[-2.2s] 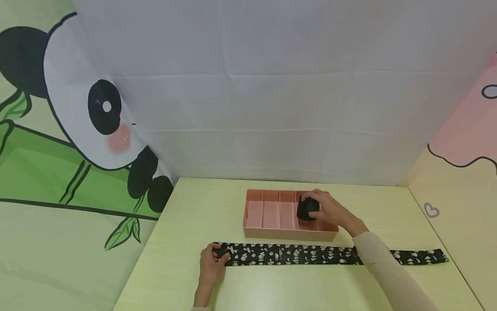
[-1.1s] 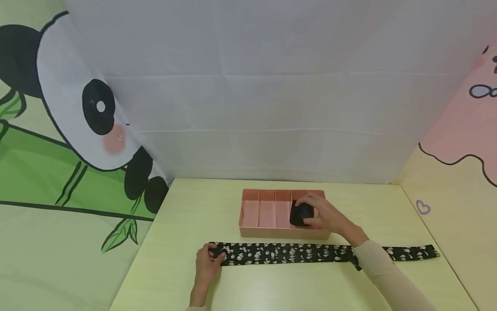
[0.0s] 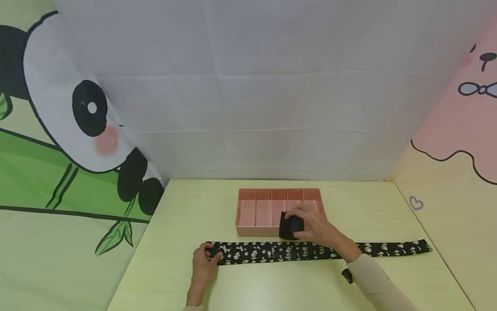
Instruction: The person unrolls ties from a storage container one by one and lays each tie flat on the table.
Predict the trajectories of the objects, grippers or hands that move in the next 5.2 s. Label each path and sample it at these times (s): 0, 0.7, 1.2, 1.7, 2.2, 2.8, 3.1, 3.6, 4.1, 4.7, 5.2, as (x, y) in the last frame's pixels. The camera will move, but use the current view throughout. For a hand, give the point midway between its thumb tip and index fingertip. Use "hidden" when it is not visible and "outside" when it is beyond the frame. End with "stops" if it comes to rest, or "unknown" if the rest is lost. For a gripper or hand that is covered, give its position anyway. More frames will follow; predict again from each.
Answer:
dark navy tie: (291, 225) (281, 234) (272, 242) (265, 248) (257, 255) (246, 262) (242, 267) (236, 271) (229, 276) (226, 278) (223, 277)
right hand: (282, 226) (272, 234) (264, 241) (256, 248) (248, 254) (237, 261) (233, 264) (227, 269) (221, 274) (217, 276) (214, 276)

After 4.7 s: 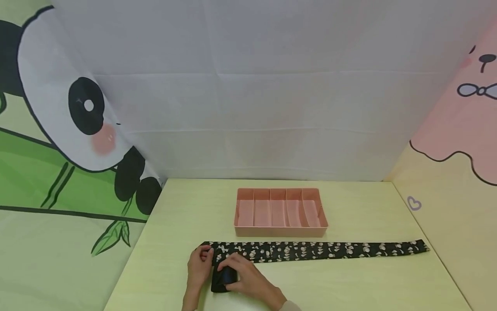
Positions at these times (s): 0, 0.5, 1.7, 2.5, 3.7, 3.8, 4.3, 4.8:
dark navy tie: (224, 278) (221, 278) (211, 277) (202, 279) (193, 279) stops
left hand: (205, 247) (203, 248) (194, 260) (183, 267) (176, 273) (177, 274) (178, 275) (182, 275)
right hand: (215, 276) (212, 276) (201, 275) (192, 276) (187, 272) (188, 272) stops

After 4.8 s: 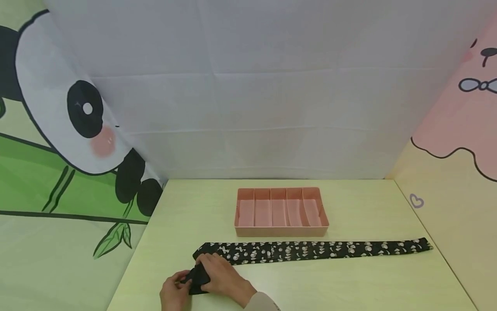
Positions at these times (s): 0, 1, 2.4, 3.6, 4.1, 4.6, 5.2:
dark navy tie: (197, 279) (203, 278) (209, 279) (214, 278) (216, 278) (220, 278) (222, 278)
left hand: (183, 276) (184, 275) (184, 272) (192, 271) stops
right hand: (193, 273) (200, 274) (210, 274) (215, 273) (218, 273) (224, 273) (230, 273)

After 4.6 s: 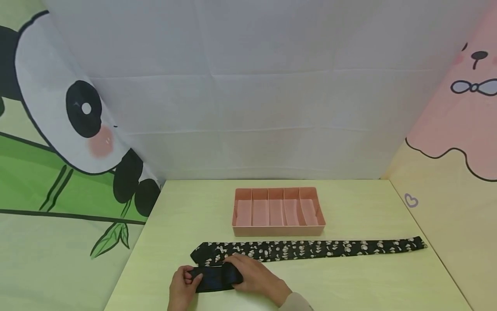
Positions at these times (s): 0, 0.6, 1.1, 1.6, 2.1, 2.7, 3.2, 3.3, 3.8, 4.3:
dark navy tie: (217, 277) (219, 278) (223, 277) (224, 277) (227, 277) (229, 277) (232, 277) (232, 276) (234, 276) (238, 276)
right hand: (222, 272) (227, 272) (231, 271) (236, 271) (240, 272) (245, 271) (251, 270) (252, 270) (256, 270) (262, 270)

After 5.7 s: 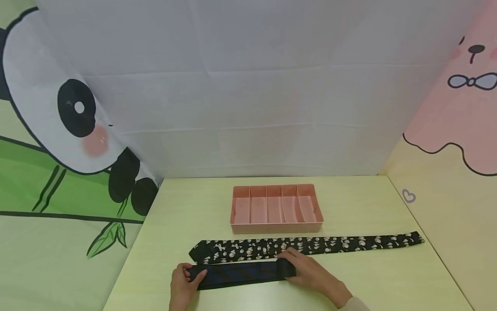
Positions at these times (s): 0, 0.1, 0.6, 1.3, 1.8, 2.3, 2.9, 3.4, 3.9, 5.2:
dark navy tie: (243, 273) (244, 273) (247, 273) (250, 273) (252, 273) (254, 273) (256, 272) (259, 272) (262, 272) (268, 271)
right hand: (275, 266) (276, 266) (281, 265) (288, 266) (293, 266) (297, 265) (302, 265) (306, 264) (311, 265) (321, 264)

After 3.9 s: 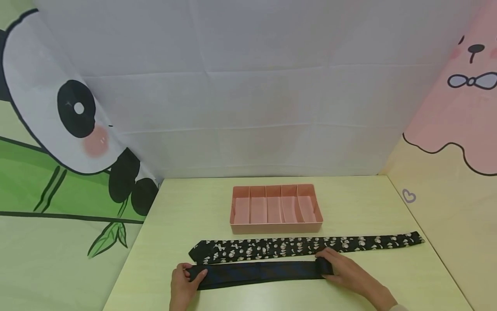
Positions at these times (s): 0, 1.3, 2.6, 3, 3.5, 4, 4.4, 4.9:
dark navy tie: (262, 272) (267, 271) (274, 271) (276, 271) (278, 270) (280, 271) (282, 270) (284, 270)
right hand: (311, 265) (321, 264) (334, 265) (338, 265) (342, 265) (347, 266) (350, 265) (356, 266)

